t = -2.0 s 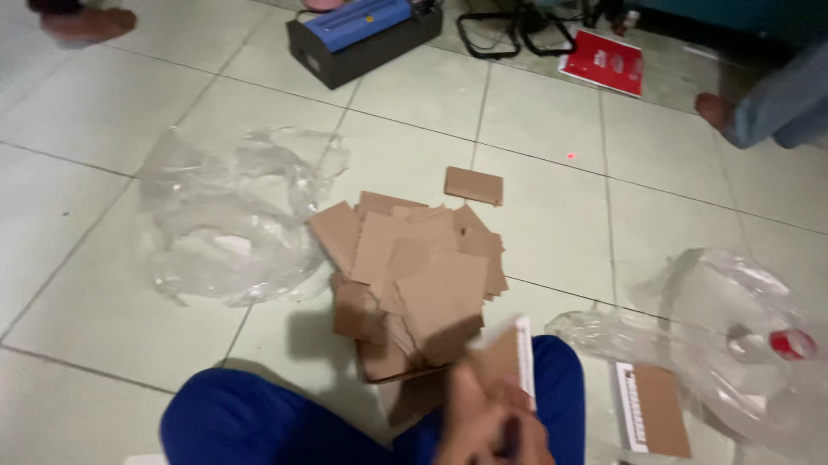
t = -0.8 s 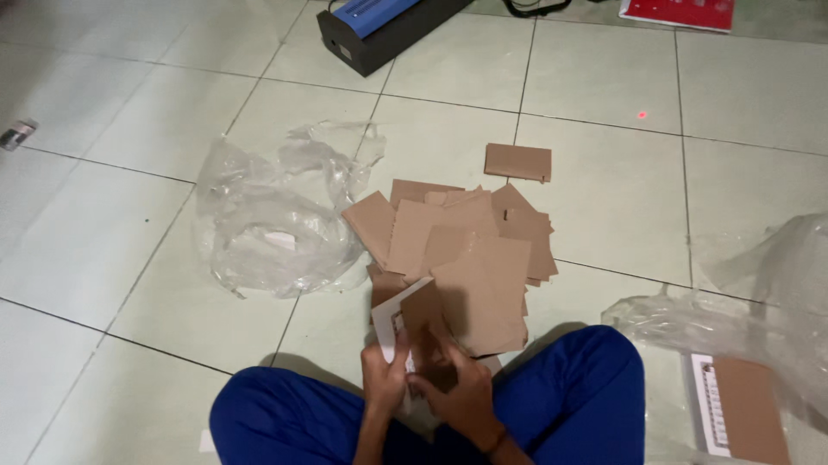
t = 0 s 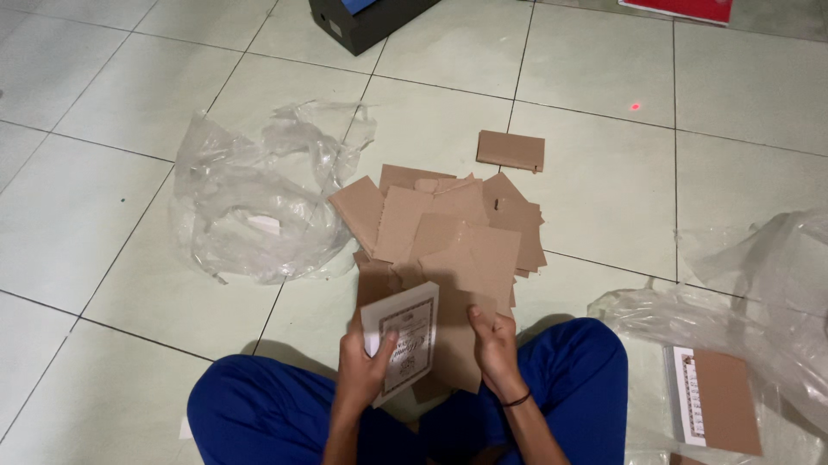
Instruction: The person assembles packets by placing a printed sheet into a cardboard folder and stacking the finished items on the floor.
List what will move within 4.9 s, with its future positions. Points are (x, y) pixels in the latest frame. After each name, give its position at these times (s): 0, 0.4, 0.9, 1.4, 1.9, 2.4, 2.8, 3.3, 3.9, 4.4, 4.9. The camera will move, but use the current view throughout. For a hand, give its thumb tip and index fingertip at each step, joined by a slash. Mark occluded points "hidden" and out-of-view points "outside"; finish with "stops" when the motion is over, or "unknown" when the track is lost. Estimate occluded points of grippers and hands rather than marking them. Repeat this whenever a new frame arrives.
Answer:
white printed booklet: (404, 342) (396, 346) (394, 347) (391, 343) (390, 345) (388, 344) (386, 341) (384, 337) stops
brown cardboard cover piece: (463, 336) (456, 340) (457, 339) (454, 331) (455, 332) (458, 329) (458, 326) (451, 312) stops
left hand: (395, 339)/(385, 317) (382, 330)/(372, 330) (376, 328)/(366, 334) (375, 328)/(365, 334) (372, 328)/(363, 335) (368, 328)/(359, 336) stops
right hand: (474, 315)/(473, 331) (469, 317)/(461, 323) (460, 323)/(454, 321) (458, 322)/(464, 341) (460, 320)/(459, 332) (463, 317)/(458, 309) (464, 315)/(460, 309) (458, 320)/(473, 343) (458, 317)/(461, 337) (458, 315)/(455, 336) (462, 311)/(456, 327)

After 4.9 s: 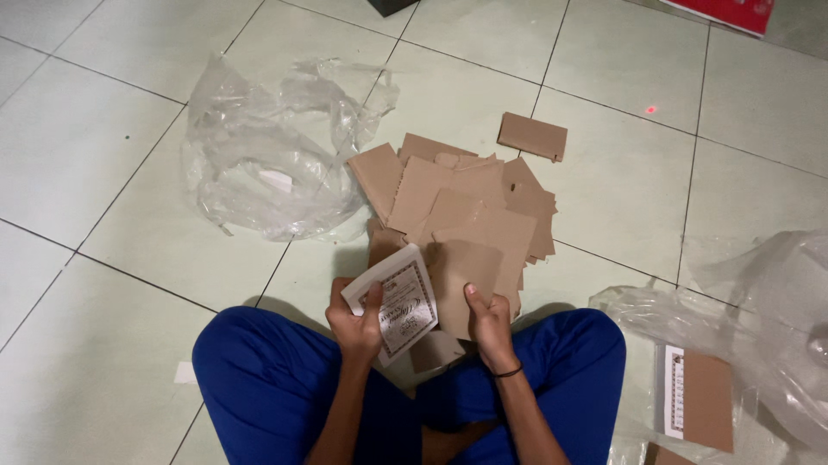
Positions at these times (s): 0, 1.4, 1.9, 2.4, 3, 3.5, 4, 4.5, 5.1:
white printed booklet: (395, 302) (379, 296) (385, 298) (392, 307) (398, 325) (436, 337) (434, 308) (404, 291) (409, 298)
brown cardboard cover piece: (466, 288) (442, 262) (456, 255) (458, 258) (453, 266) (450, 257) (450, 257) (450, 257) hidden
brown cardboard cover piece: hidden hidden hidden hidden hidden (438, 314) (458, 301) (428, 291) (464, 297)
left hand: (377, 291)/(369, 300) (353, 287)/(347, 302) (357, 291)/(351, 304) (357, 297)/(352, 302) (368, 314)/(360, 313) (436, 367)/(453, 338) (427, 297)/(418, 283) (399, 291)/(394, 280) (387, 286)/(388, 279)
right hand: (472, 288)/(464, 303) (450, 300)/(448, 313) (467, 296)/(463, 302) (472, 297)/(473, 311) (480, 286)/(491, 280) (481, 305)/(450, 315) (459, 320)/(459, 295) (415, 332)/(446, 270) (476, 286)/(472, 306)

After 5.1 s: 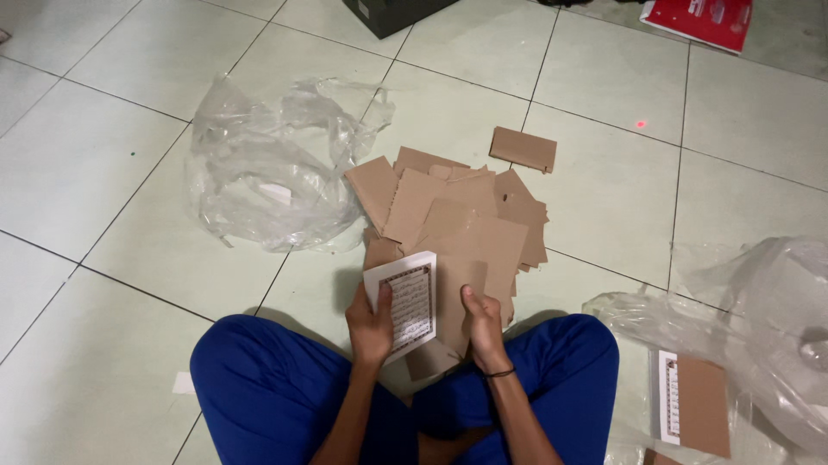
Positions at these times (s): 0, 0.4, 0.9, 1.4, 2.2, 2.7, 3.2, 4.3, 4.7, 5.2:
white printed booklet: (405, 305) (402, 309) (412, 313) (415, 312) (405, 304) (402, 304) (393, 302) (383, 295) (378, 293) (369, 293)
brown cardboard cover piece: (459, 305) (460, 307) (466, 318) (469, 317) (458, 307) (466, 306) (467, 303) (467, 282) (481, 272) (483, 279)
left hand: (384, 292)/(385, 286) (379, 292)/(382, 288) (395, 299)/(385, 279) (393, 299)/(384, 278) (380, 298)/(383, 290) (377, 295)/(382, 299) (367, 296)/(373, 289) (352, 289)/(362, 300) (345, 295)/(353, 288) (339, 294)/(344, 284)
right hand: (471, 294)/(468, 314) (469, 295)/(464, 309) (489, 293)/(479, 302) (484, 287)/(474, 297) (466, 295)/(466, 319) (476, 293)/(468, 309) (470, 287)/(460, 300) (469, 291)/(460, 300) (475, 290)/(470, 305) (481, 293)/(506, 285)

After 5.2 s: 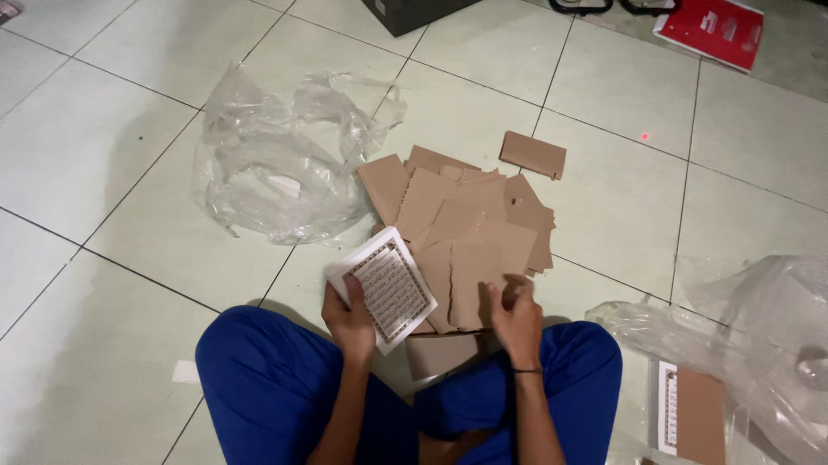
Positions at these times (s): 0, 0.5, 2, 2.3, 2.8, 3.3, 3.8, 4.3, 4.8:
white printed booklet: (383, 288) (451, 295) outside outside hidden hidden hidden hidden hidden
white printed booklet: hidden hidden outside outside outside (422, 320) (428, 286) (442, 280) (437, 282)
brown cardboard cover piece: hidden hidden outside outside outside (439, 324) (444, 284) (473, 285) (478, 294)
left hand: (349, 288)/(353, 278) (460, 339)/(464, 318) outside outside (532, 338)/(533, 343) (400, 287)/(414, 290) (411, 272)/(412, 270) (431, 282)/(423, 280) (426, 272)/(413, 254)
right hand: (491, 294)/(515, 286) (444, 339)/(450, 336) outside outside outside (465, 337)/(442, 321) (471, 295)/(454, 275) (470, 299)/(465, 287) (486, 279)/(492, 304)

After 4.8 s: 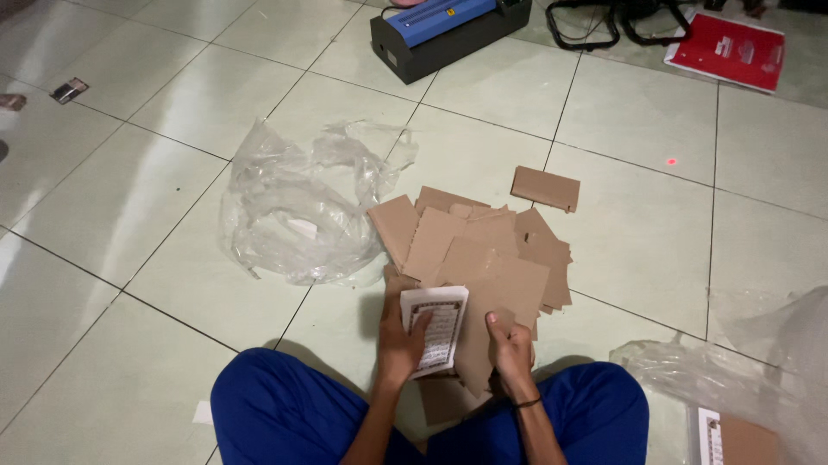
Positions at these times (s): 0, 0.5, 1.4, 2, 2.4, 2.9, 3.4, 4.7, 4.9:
white printed booklet: (435, 331) (425, 332) (421, 330) (419, 332) (415, 333) (410, 328) (408, 323) stops
brown cardboard cover piece: (483, 340) (479, 344) (485, 336) (479, 336) (477, 338) (479, 335) (472, 311) (489, 311) (487, 314)
left hand: (428, 318)/(415, 300) (420, 317)/(413, 308) (413, 314)/(407, 304) (409, 313)/(404, 307) (406, 313)/(401, 305) (398, 309)/(393, 306) (397, 308)/(391, 308) (387, 305)/(383, 303) (389, 302)/(386, 302)
right hand: (493, 323)/(500, 348) (493, 321)/(485, 328) (485, 327)/(482, 333) (482, 328)/(478, 338) (483, 329)/(473, 328) (486, 327)/(477, 323) (464, 332)/(464, 338) (479, 330)/(480, 321) (479, 323)/(480, 325)

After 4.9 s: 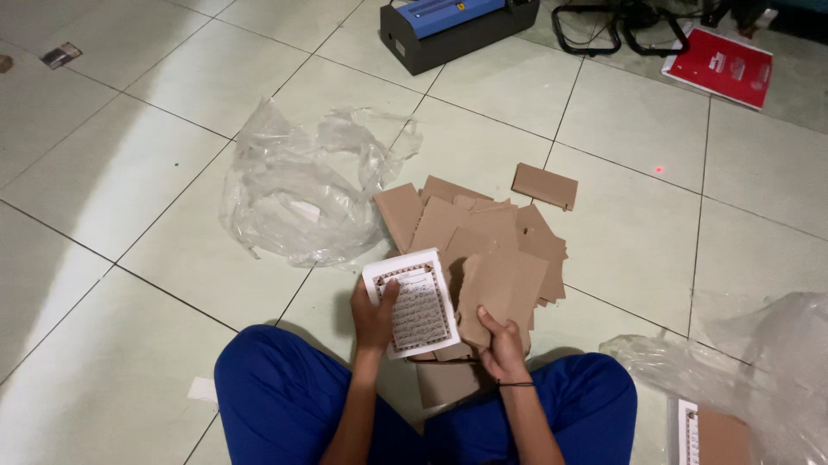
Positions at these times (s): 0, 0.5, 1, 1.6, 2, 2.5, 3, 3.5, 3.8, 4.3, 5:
white printed booklet: (411, 302) (422, 305) (427, 310) (419, 313) (427, 313) (437, 320) (438, 320) (427, 317) (428, 318) (420, 310) (418, 310)
brown cardboard cover piece: hidden hidden (448, 308) (439, 309) (447, 311) (455, 315) (476, 326) (475, 326) (476, 329) (473, 315) (477, 316)
left hand: (396, 285)/(392, 285) (414, 300)/(407, 294) (428, 350)/(408, 288) (417, 296)/(411, 292) (428, 302)/(420, 301) (438, 304)/(434, 298) (439, 303)/(421, 303) (429, 300)/(413, 296) (428, 299)/(411, 300) (423, 294)/(395, 291) (419, 295)/(400, 302)
right hand: (480, 310)/(480, 313) (498, 309)/(495, 321) (471, 339)/(467, 301) (424, 350)/(457, 303) (442, 345)/(460, 305) (448, 346)/(469, 302) (496, 311)/(495, 340) (495, 306)/(483, 318) (496, 306)/(484, 317) (475, 311)/(468, 318) (485, 313)/(473, 321)

